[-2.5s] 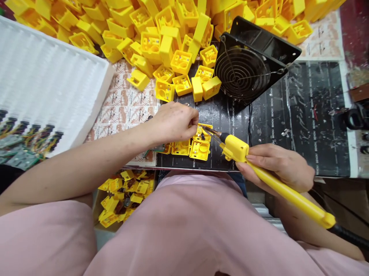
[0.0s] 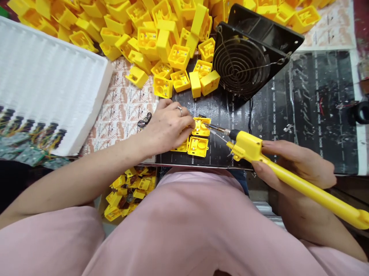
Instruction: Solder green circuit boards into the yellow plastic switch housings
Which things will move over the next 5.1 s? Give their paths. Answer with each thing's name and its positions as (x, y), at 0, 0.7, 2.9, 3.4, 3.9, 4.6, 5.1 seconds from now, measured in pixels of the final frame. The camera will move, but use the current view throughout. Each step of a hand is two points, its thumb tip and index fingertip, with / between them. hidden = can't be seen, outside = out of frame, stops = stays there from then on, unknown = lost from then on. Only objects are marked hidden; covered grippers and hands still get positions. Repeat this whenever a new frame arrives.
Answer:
yellow soldering iron: hidden (263, 165) hidden (268, 155) (293, 173) (269, 202) (262, 206)
green circuit board with wires: hidden hidden (31, 158) (20, 102) hidden hidden hidden
left hand: (192, 125)/(190, 129) (191, 128)/(187, 131) (45, 150)/(49, 152) (8, 73)/(21, 87) (186, 139)/(187, 144) (189, 144)/(185, 150) (190, 145)/(186, 148)

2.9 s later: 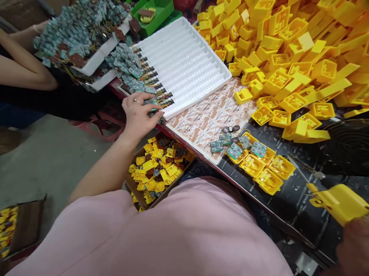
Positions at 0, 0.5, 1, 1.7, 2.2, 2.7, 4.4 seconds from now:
green circuit board with wires: (150, 106) (199, 79) hidden hidden hidden hidden hidden
left hand: (161, 107)/(157, 107) (216, 65)/(204, 72) (260, 165)/(254, 169) (263, 171)/(250, 172) (262, 172)/(250, 172) (262, 173)/(250, 171) (264, 169)/(252, 169)

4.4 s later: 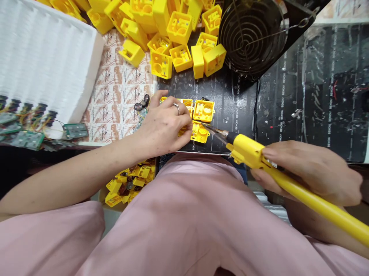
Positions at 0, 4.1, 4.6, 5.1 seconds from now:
left hand: (189, 126)/(185, 132) (97, 184)/(86, 180) (143, 180)/(138, 170) unknown

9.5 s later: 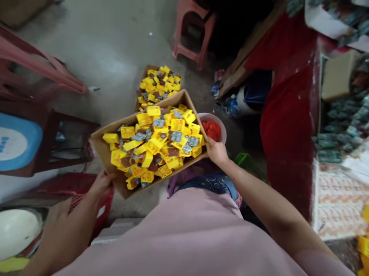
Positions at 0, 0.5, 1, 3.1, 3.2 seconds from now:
cardboard box of assembled yellow housings: (151, 143) (134, 160) (132, 141) hidden hidden
left hand: (122, 173)/(121, 157) (129, 185)/(126, 184) (137, 173)/(138, 175) unknown

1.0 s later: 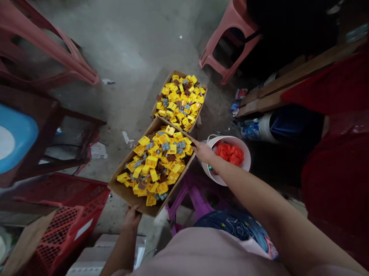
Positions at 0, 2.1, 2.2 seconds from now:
right hand: (187, 150)/(189, 144) outside outside

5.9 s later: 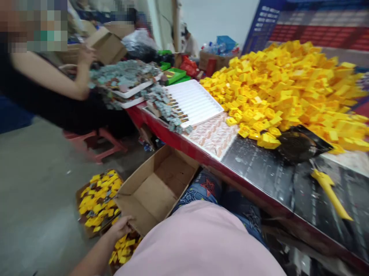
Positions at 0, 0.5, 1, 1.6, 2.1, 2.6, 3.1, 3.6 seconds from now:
yellow soldering iron: (330, 192) (330, 192) (350, 209) (359, 219) outside (360, 207) (320, 168) outside
black square fan: (303, 144) (303, 144) (303, 144) (303, 144) (303, 144) (303, 144) (291, 144) (319, 183)

